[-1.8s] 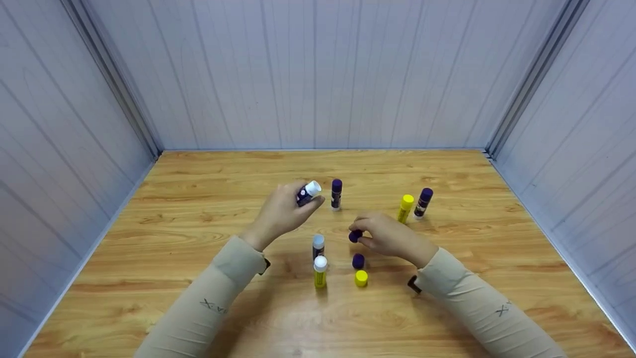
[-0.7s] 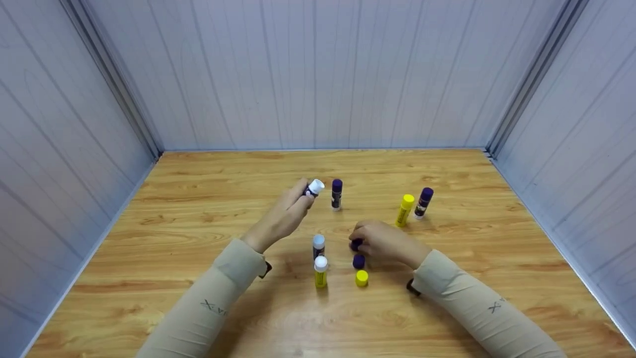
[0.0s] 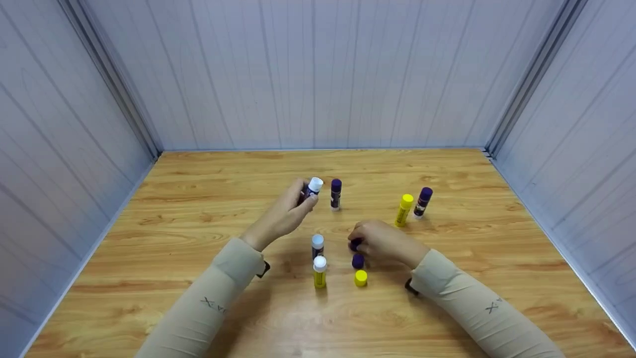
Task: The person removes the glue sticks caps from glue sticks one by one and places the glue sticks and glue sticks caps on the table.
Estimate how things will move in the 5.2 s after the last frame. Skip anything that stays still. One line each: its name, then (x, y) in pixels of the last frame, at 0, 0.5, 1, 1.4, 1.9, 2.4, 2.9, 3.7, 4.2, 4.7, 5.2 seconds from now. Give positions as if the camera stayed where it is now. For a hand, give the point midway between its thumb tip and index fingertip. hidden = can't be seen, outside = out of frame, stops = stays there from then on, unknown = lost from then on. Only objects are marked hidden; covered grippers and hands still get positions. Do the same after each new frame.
purple glue stick: (311, 191) (315, 210) (316, 223) stops
left hand: (314, 193) (316, 212) (317, 226) (316, 230) stops
right hand: (349, 245) (349, 245) (349, 244) (349, 244) (349, 245) (349, 243) (359, 217) (406, 181) (417, 186) (420, 199) (419, 193)

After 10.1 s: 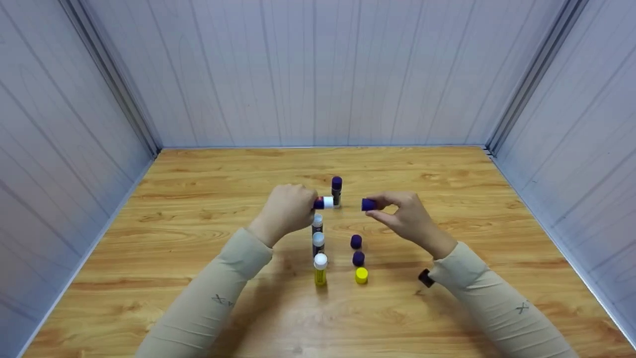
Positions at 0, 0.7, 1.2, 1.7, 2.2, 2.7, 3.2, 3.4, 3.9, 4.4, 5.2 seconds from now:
purple glue stick: (321, 203) (318, 199) (313, 191) (309, 184) (310, 182) (312, 181) (310, 177) (313, 178) (315, 198) (317, 206) (318, 207)
purple glue stick cap: (369, 205) (364, 202) (356, 205) (354, 219) (354, 225) stops
left hand: (306, 207) (305, 205) (312, 200) (317, 192) (318, 183) (314, 184) (315, 178) (316, 182) (317, 198) (316, 209) (316, 214)
right hand: (362, 206) (359, 200) (353, 202) (349, 220) stops

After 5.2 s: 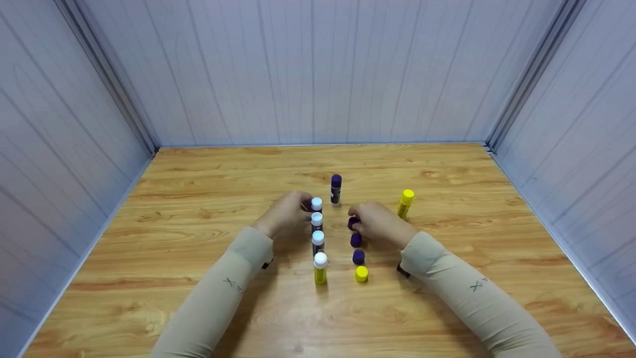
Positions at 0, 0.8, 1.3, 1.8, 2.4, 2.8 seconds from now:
right hand: (349, 222) (342, 199) (333, 181) (330, 178) (331, 185) (334, 180)

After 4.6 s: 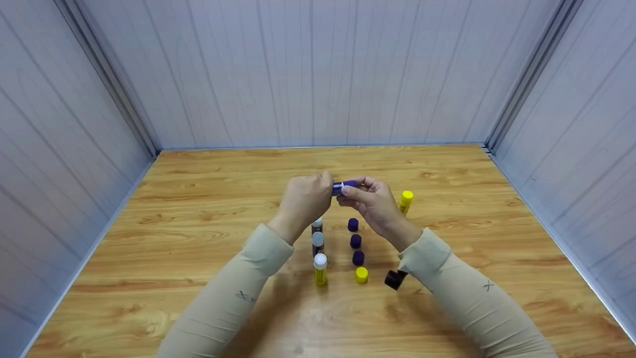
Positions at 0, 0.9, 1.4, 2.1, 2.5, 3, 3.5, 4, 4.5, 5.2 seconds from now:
purple glue stick: (337, 188) (334, 195) (333, 197) (332, 198) (315, 190) (313, 192) (307, 183) (304, 181) (307, 183) (305, 175)
purple glue stick cap: (351, 185) (345, 195) (346, 197) (346, 198) (360, 192) (357, 186) (346, 190) (345, 200) (349, 207) (349, 209)
left hand: (319, 184) (316, 190) (317, 193) (314, 195) (298, 189) (297, 190) (303, 188) (308, 185) (308, 186) (309, 174)
right hand: (342, 185) (337, 194) (338, 197) (342, 197) (356, 192) (351, 186) (342, 187) (341, 197) (344, 204) (344, 206)

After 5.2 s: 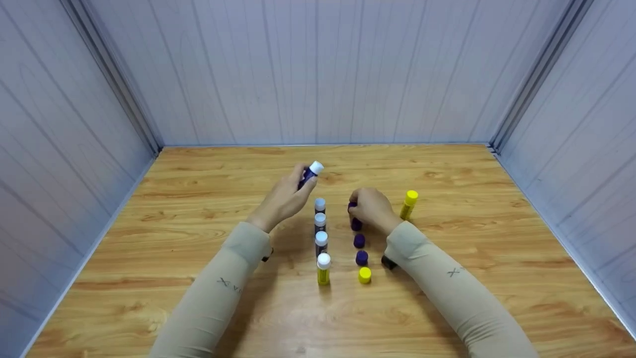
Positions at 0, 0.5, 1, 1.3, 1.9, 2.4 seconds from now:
purple glue stick: (309, 174) (313, 178) (317, 191) stops
left hand: (313, 172) (314, 179) (318, 194) stops

